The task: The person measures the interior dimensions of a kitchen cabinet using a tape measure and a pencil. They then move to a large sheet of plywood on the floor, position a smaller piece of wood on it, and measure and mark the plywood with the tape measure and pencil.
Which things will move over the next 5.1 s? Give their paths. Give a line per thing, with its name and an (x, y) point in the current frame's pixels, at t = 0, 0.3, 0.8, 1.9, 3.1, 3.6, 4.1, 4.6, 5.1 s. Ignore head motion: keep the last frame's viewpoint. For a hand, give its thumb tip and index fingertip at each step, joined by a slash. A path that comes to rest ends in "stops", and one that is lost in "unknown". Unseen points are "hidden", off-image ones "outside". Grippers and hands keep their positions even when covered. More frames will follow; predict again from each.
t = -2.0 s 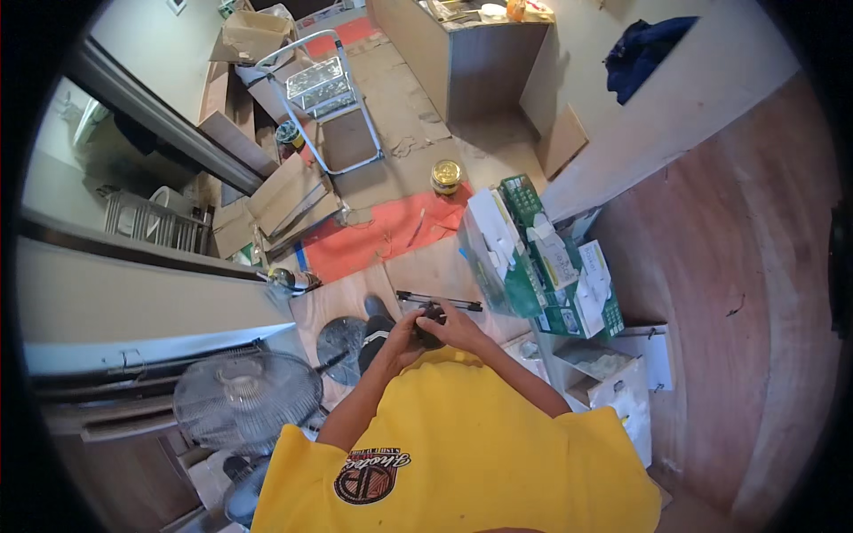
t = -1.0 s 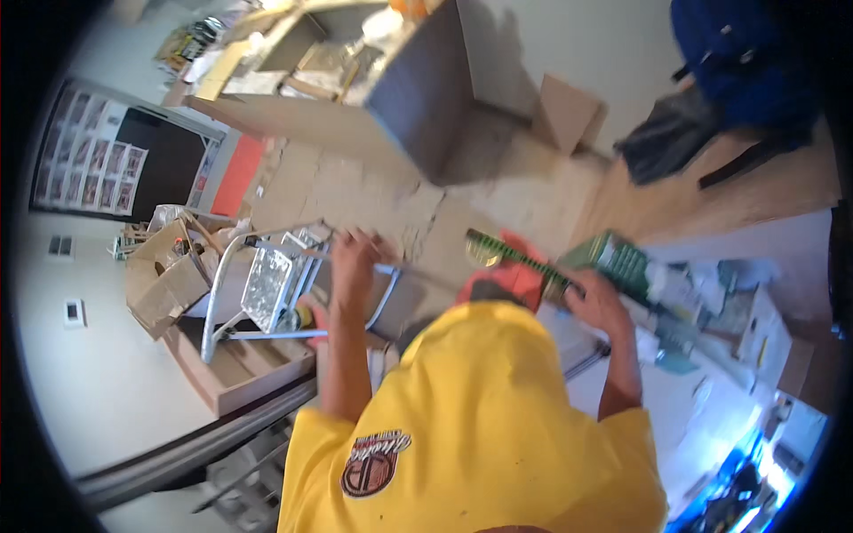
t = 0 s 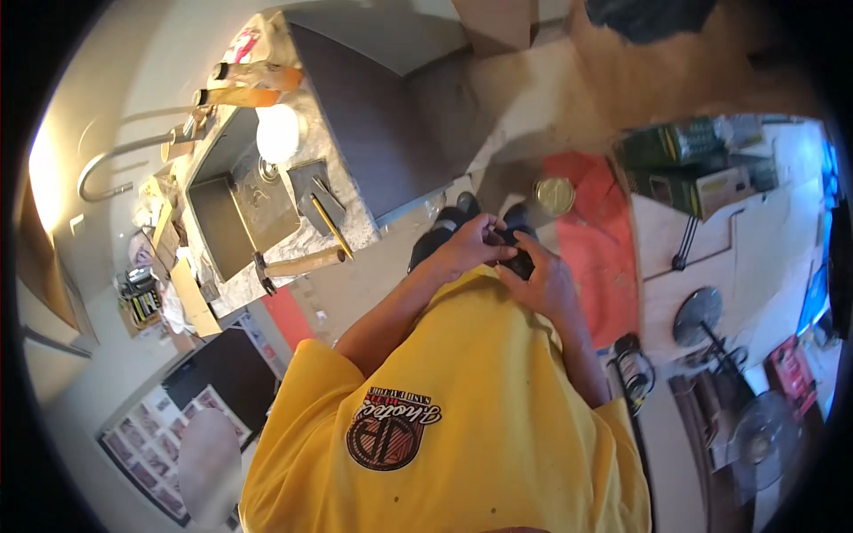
tape measure with green blade: (517, 259) (555, 305) (563, 359) (453, 268) (440, 272) stops
left hand: (513, 251)/(505, 229) (514, 285)/(514, 257) (348, 78)/(344, 50) (311, 329)/(311, 328) (306, 301)/(301, 302) (311, 296)/(306, 296) (317, 291)/(313, 289) (322, 290)/(318, 288) (335, 289)/(332, 287)
right hand: (499, 269)/(518, 234) (546, 314)/(556, 288) (558, 367)/(561, 356) (450, 269)/(452, 262) (436, 272)/(441, 265) stops

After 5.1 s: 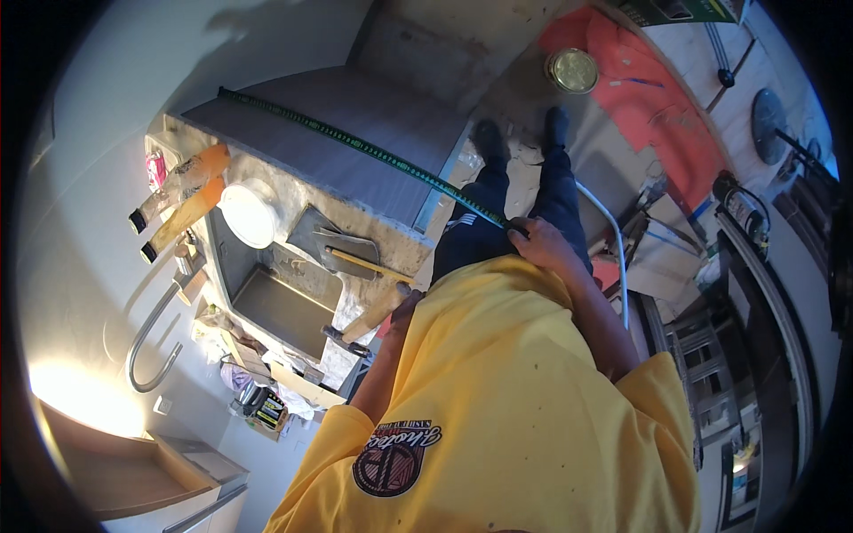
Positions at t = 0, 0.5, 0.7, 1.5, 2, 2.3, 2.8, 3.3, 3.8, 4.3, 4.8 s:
tape measure with green blade: (516, 228) (516, 229) (516, 230) (516, 227) (515, 229) (516, 230) (514, 231) (546, 215) (666, 198) (680, 76) outside
left hand: (424, 301)/(420, 300) (431, 296)/(427, 294) (431, 296)/(427, 292) (433, 295)/(430, 289) (433, 294)/(431, 286) (435, 288)/(432, 280) (433, 278)/(424, 287) (446, 282)/(445, 269) (544, 221)/(537, 201) (560, 111)/(549, 79) (551, 13)/(536, 6)
right hand: (513, 232)/(515, 223) (512, 233)/(515, 224) (512, 234)/(513, 225) (511, 233)/(515, 225) (511, 235)/(516, 224) (512, 234)/(518, 224) (510, 235)/(515, 224) (541, 218)/(543, 206) (651, 204)/(663, 191) (681, 106)/(680, 69) outside

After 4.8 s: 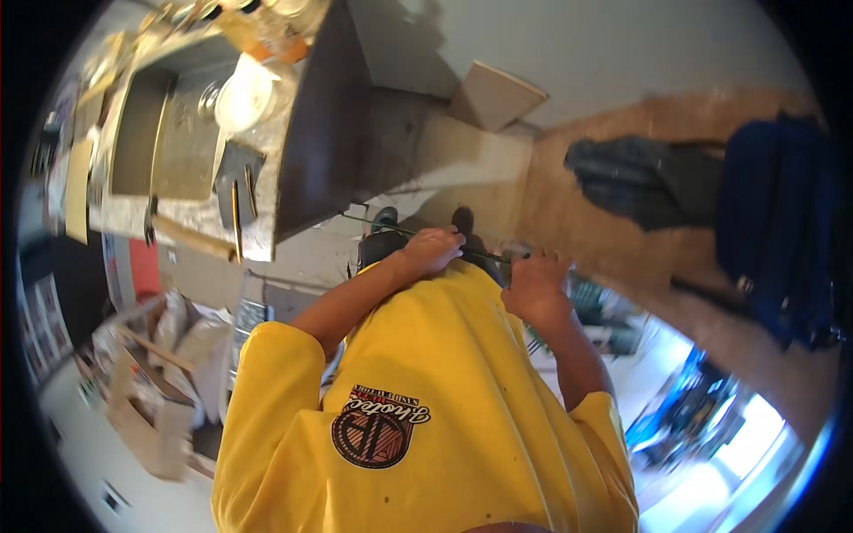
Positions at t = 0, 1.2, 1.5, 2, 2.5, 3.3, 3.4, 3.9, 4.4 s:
tape measure with green blade: (514, 264) (420, 99) (463, 78) (529, 74) (537, 167) (505, 257) (495, 243) (490, 241) (532, 309)
left hand: (459, 255)/(460, 244) (398, 259)/(392, 271) (393, 294)/(392, 286) (347, 439)/(347, 437) (242, 384)/(249, 368) (333, 165)/(335, 173) (322, 163)/(323, 172) (304, 155)/(305, 165) (339, 127)/(339, 134)
right hand: (520, 285)/(524, 263) (434, 106)/(418, 101) (468, 85)/(451, 83) (572, 42)/(567, 33) (558, 186)/(568, 184) (497, 294)/(498, 292) (487, 276)/(488, 273) (499, 298)/(502, 295) (502, 349)/(505, 349)

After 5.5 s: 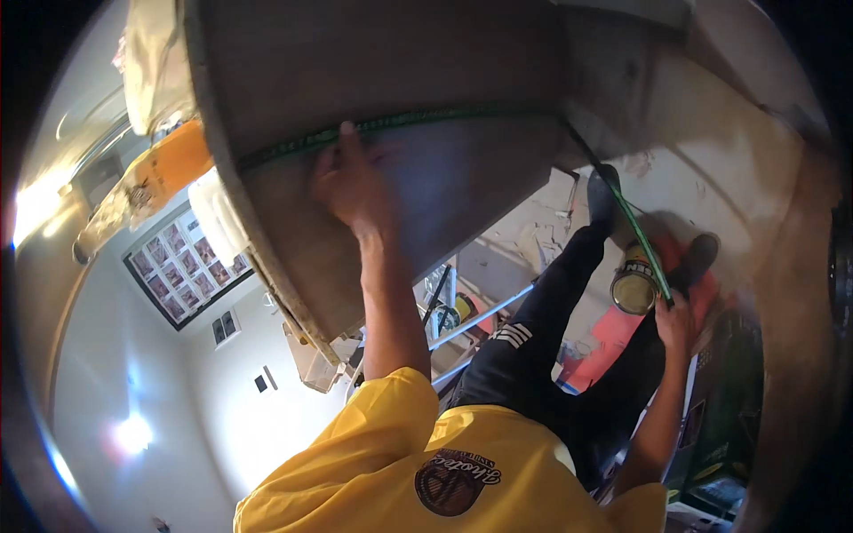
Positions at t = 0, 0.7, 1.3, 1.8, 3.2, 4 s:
tape measure with green blade: (670, 302) (671, 228) (672, 225) (671, 221) stops
left hand: (347, 125)/(363, 137) (309, 139)/(295, 150) (290, 143)/(272, 158) (310, 136)/(272, 154) (297, 143)/(284, 156) (299, 142)/(288, 155)
right hand: (661, 298)/(670, 291) (648, 236)/(662, 226) (654, 232)/(665, 220) (650, 228)/(662, 222) stops

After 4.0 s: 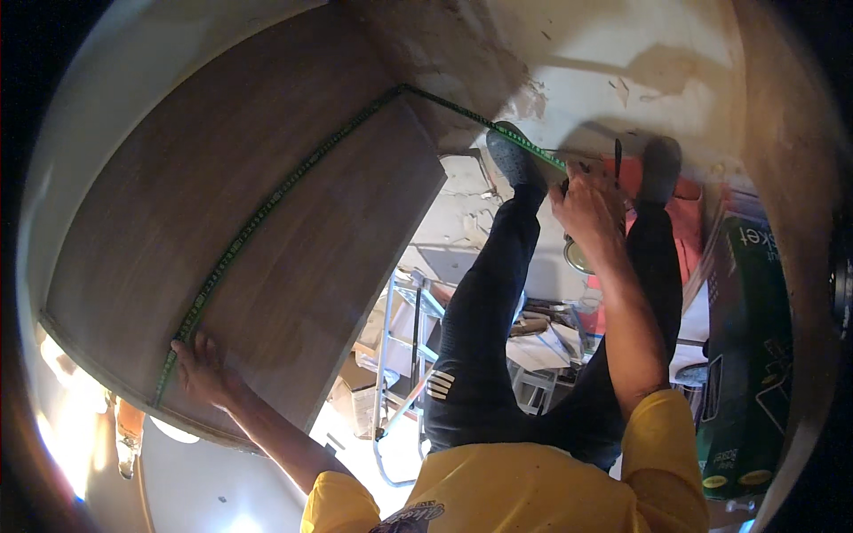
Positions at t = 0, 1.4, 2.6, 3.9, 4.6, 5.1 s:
tape measure with green blade: (569, 177) outside (357, 378) (348, 378) (343, 386) (342, 386)
left hand: (174, 342)/(182, 340) (233, 348)/(243, 322) (356, 384)/(355, 372) (346, 344)/(348, 339) (350, 334)/(351, 332) (351, 337)/(353, 330)
right hand: (558, 186)/(572, 165) (544, 497)/(556, 483) (348, 383)/(353, 366) (346, 386)/(354, 370) (342, 394)/(346, 382) (338, 395)/(343, 377)

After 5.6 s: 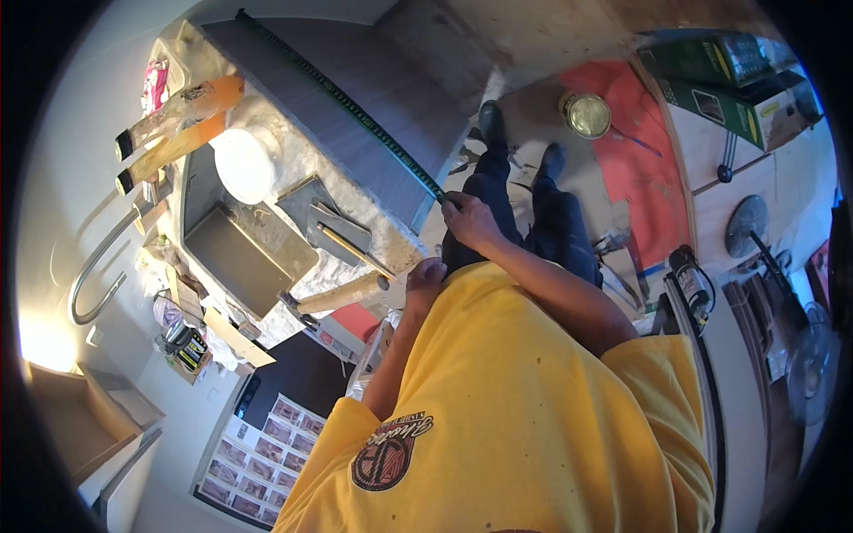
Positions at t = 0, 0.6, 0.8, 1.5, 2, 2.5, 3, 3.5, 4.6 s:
tape measure with green blade: (446, 201) (449, 200) (447, 199) (446, 201) (445, 203) (444, 196) (618, 223) (633, 308) (821, 239)
yellow pencil: (357, 252) (357, 252) (357, 249) (367, 257) (350, 236) (358, 208) (547, 157) (698, 223) hidden
left hand: (443, 266)/(439, 261) (349, 279)/(346, 276) (373, 253)/(367, 256) (381, 262)/(376, 268) (372, 245)/(368, 246) (373, 231)/(366, 226) (527, 181)/(518, 170) (682, 223)/(678, 209) unknown
right hand: (446, 202)/(445, 201) (445, 200)/(446, 197) (444, 200)/(447, 197) (443, 202)/(443, 197) (445, 200)/(444, 199) (442, 200)/(439, 199) (615, 225)/(614, 218) (637, 305)/(629, 306) (824, 242)/(816, 235)

